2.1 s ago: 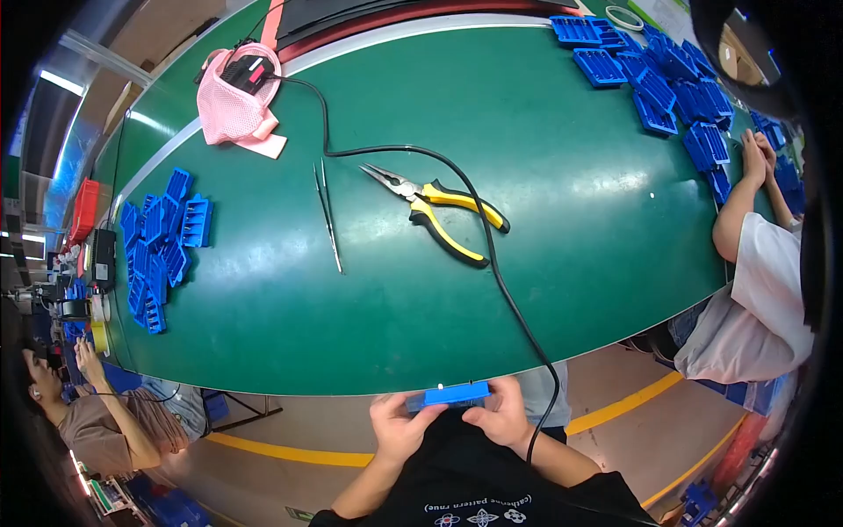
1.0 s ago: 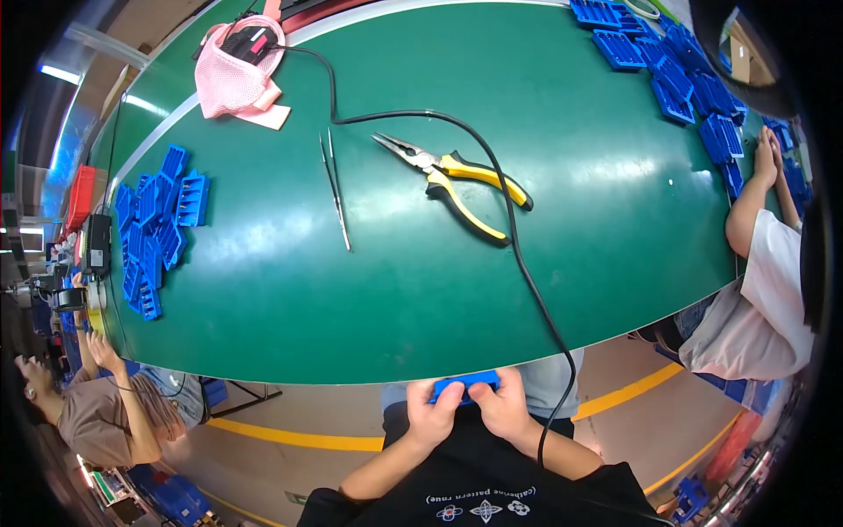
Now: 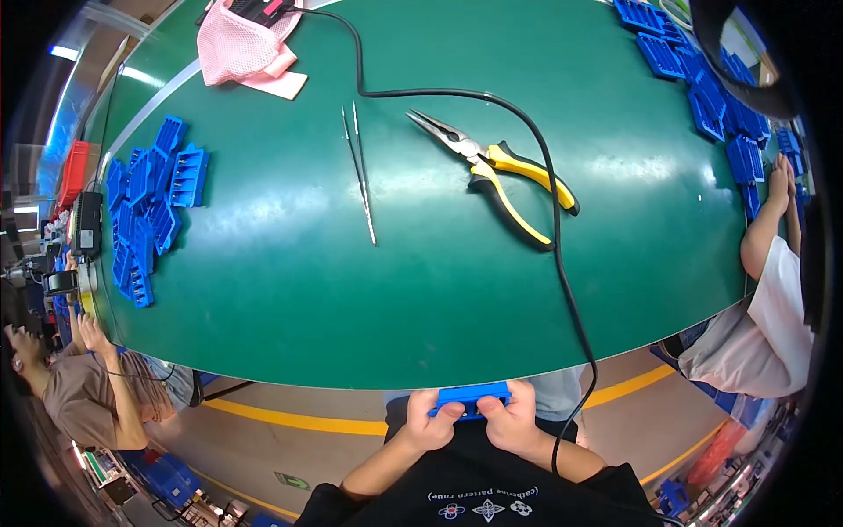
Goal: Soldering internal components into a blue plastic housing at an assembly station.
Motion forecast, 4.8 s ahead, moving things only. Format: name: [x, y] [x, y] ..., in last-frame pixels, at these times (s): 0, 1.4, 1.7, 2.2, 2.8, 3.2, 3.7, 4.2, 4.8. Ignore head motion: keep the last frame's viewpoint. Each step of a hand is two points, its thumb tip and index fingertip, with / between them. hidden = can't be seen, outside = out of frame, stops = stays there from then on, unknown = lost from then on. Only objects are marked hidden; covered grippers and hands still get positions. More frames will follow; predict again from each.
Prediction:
blue plastic housing: [470, 399] [467, 426] [452, 402] [448, 395] [450, 394] [462, 398] [484, 399] stops
left hand: [457, 411]/[467, 381] [464, 438]/[462, 416] [478, 410]/[471, 390] [454, 415]/[413, 363] [446, 399]/[431, 357] [444, 411]/[459, 370] [456, 404]/[485, 375] [467, 405]/[484, 382] [462, 399]/[487, 390]
right hand: [472, 402]/[468, 383] [563, 400]/[487, 377] [469, 450]/[471, 369] [456, 413]/[454, 376] [447, 413]/[448, 371] [463, 401]/[448, 389] [489, 389]/[475, 383] [492, 397]/[477, 387] [491, 395]/[477, 394]

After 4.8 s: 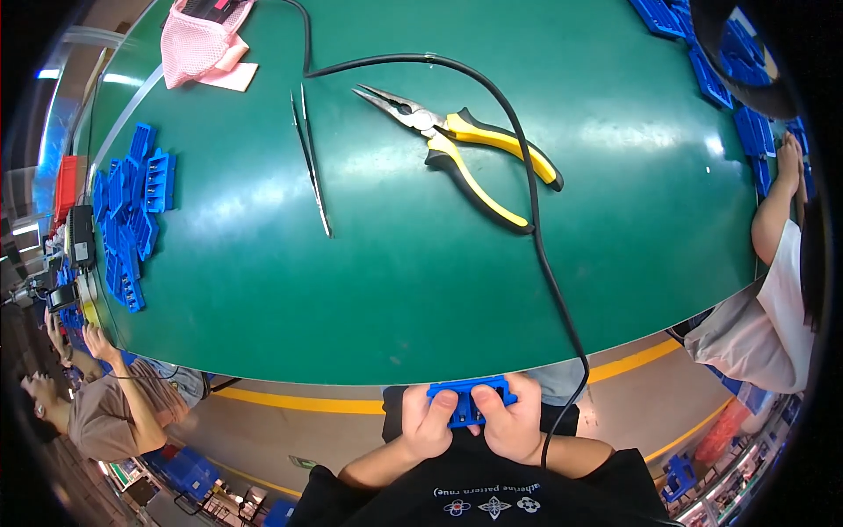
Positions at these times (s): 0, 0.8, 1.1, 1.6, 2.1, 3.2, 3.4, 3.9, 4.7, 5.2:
blue plastic housing: [470, 399] [478, 392] [399, 420] [131, 268] hidden hidden hidden hidden hidden hidden
blue plastic housing: [656, 16] [656, 16] [656, 16] [656, 16] [656, 16] outside outside [217, 119] [231, 139] [229, 140]
yellow and black needle-nose pliers: [454, 142] [454, 142] [454, 142] [453, 137] [375, 110] [498, 22] [519, 11] [397, 176] [394, 191] [396, 195]
left hand: [442, 394]/[473, 381] [461, 373]/[482, 368] [400, 430]/[421, 406] [126, 268]/[122, 264] [96, 212]/[75, 200] outside [456, 34]/[376, 34] [270, 115]/[249, 76] [284, 133]/[263, 82] [282, 134]/[258, 86]
right hand: [475, 389]/[462, 386] [481, 375]/[472, 373] [509, 332]/[513, 326] [485, 195]/[507, 165] [383, 153]/[401, 127] [465, 45]/[474, 35] [510, 26]/[523, 20] [407, 215]/[396, 213] [406, 225]/[392, 231] [406, 228]/[394, 235]

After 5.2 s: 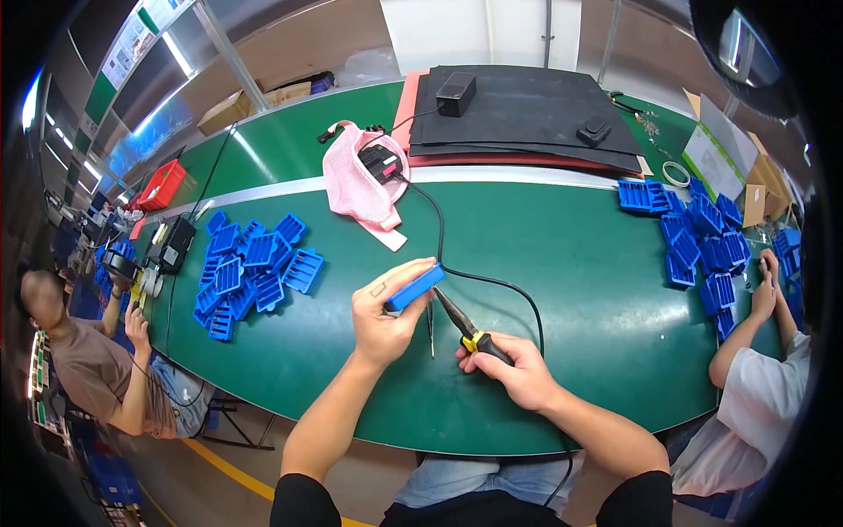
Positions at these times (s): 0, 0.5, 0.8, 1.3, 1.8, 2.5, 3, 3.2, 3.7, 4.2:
blue plastic housing: [415, 287] [417, 289] [413, 292] [403, 284] [419, 295] [399, 289] [398, 286] [394, 282] [405, 291] [414, 296]
yellow and black needle-nose pliers: [477, 341] [480, 340] [476, 347] [468, 357] [468, 359] [476, 343] [478, 338] [478, 339] [469, 350] [468, 353]
left hand: [430, 293]/[432, 266] [434, 296]/[432, 270] [429, 294]/[432, 270] [425, 287]/[418, 260] [438, 296]/[434, 269] [409, 299]/[410, 275] [404, 291]/[404, 272] [407, 287]/[397, 267] [423, 297]/[422, 268] [427, 300]/[429, 273]
right hand: [475, 359]/[465, 363] [480, 361]/[477, 367] [474, 365]/[476, 375] [468, 378]/[458, 376] [467, 378]/[463, 382] [476, 360]/[467, 367] [477, 354]/[465, 357] [479, 357]/[465, 360] [467, 371]/[456, 366] [466, 373]/[460, 375]

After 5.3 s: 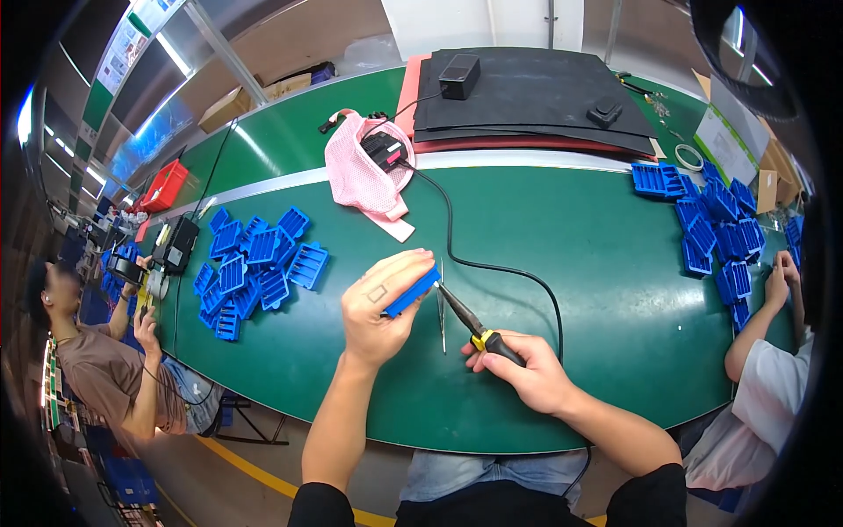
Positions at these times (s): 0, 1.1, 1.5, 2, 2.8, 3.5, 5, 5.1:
blue plastic housing: [412, 291] [424, 288] [426, 290] [428, 287] [413, 287] [435, 520] [507, 468] [509, 466]
yellow and black needle-nose pliers: [486, 340] [467, 362] [470, 360] [475, 358] [487, 319] [481, 308] stops
left hand: [426, 287]/[430, 264] [438, 289]/[434, 259] [441, 290]/[438, 262] [440, 287]/[439, 260] [420, 289]/[418, 267] outside [500, 470]/[497, 446] [500, 466]/[498, 449]
right hand: [483, 360]/[475, 365] [468, 384]/[460, 379] [470, 380]/[465, 381] [476, 380]/[478, 388] [492, 344]/[503, 319] [548, 502]/[541, 503] [516, 479]/[504, 456] [521, 478]/[508, 456]

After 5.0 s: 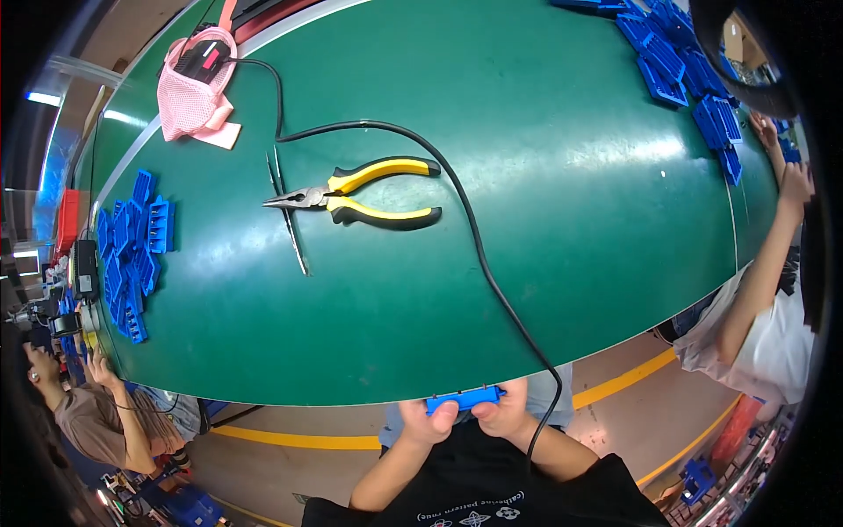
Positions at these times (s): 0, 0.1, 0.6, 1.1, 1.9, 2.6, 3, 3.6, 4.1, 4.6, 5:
blue plastic housing: [464, 399] [465, 396] [469, 409] [470, 404] [472, 411] [455, 413] [444, 396] [458, 394] [458, 395] [468, 407] [468, 401]
left hand: [454, 404]/[445, 369] [453, 399]/[448, 372] [457, 421]/[467, 381] [442, 412]/[472, 387] [442, 407]/[467, 392] [444, 419]/[442, 398] [465, 411]/[446, 383] [451, 412]/[427, 357] [445, 398]/[440, 361] [453, 418]/[465, 377] [447, 414]/[467, 384]
right hand: [475, 420]/[458, 380] [481, 417]/[463, 379] [470, 412]/[455, 401] [469, 400]/[462, 393] [473, 399]/[464, 401] [497, 401]/[486, 386] [467, 433]/[469, 363] [463, 427]/[453, 367] [452, 428]/[453, 366] [475, 406]/[455, 394] [476, 397]/[461, 393]

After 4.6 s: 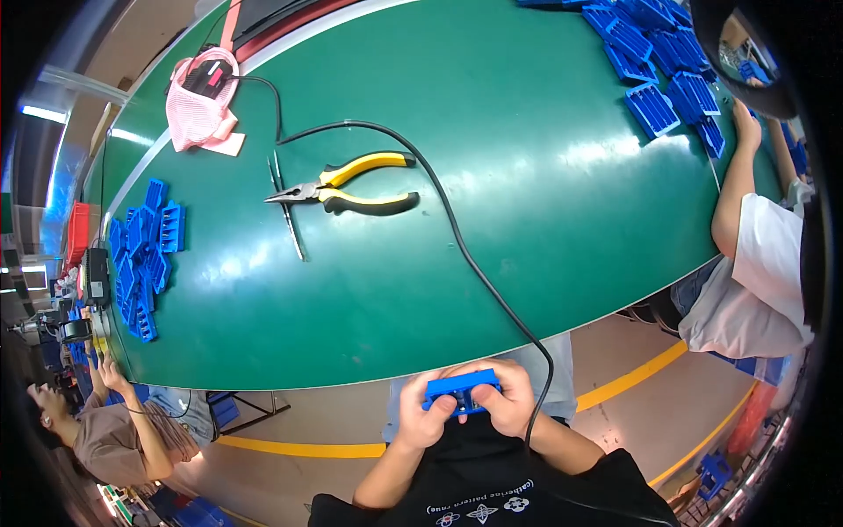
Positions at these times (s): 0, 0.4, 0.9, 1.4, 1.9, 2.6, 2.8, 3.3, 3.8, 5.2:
blue plastic housing: [461, 390] [461, 385] [463, 386] [464, 393] [469, 405] [199, 319] [136, 278] hidden hidden hidden
blue plastic housing: [652, 111] [652, 111] [652, 111] [652, 111] [652, 111] [652, 111] [652, 111] [652, 111] [652, 111] [223, 143]
yellow and black needle-nose pliers: [337, 188] [337, 188] [337, 188] [337, 188] [337, 188] [337, 188] [337, 188] [336, 192] [334, 192] [379, 175]
left hand: [445, 400]/[459, 364] [439, 396]/[461, 370] [445, 392]/[461, 370] [442, 394]/[469, 386] [447, 389]/[467, 382] [185, 312]/[184, 306] [132, 283]/[125, 279] [174, 254]/[158, 238] [529, 144]/[551, 113] [249, 149]/[226, 125]
right hand: [467, 387]/[448, 377] [468, 380]/[455, 378] [472, 383]/[456, 375] [473, 386]/[459, 391] [476, 382]/[460, 390] [617, 314]/[617, 323] [621, 334]/[619, 340] [387, 242]/[367, 206] [355, 200]/[352, 176] [381, 199]/[396, 179]

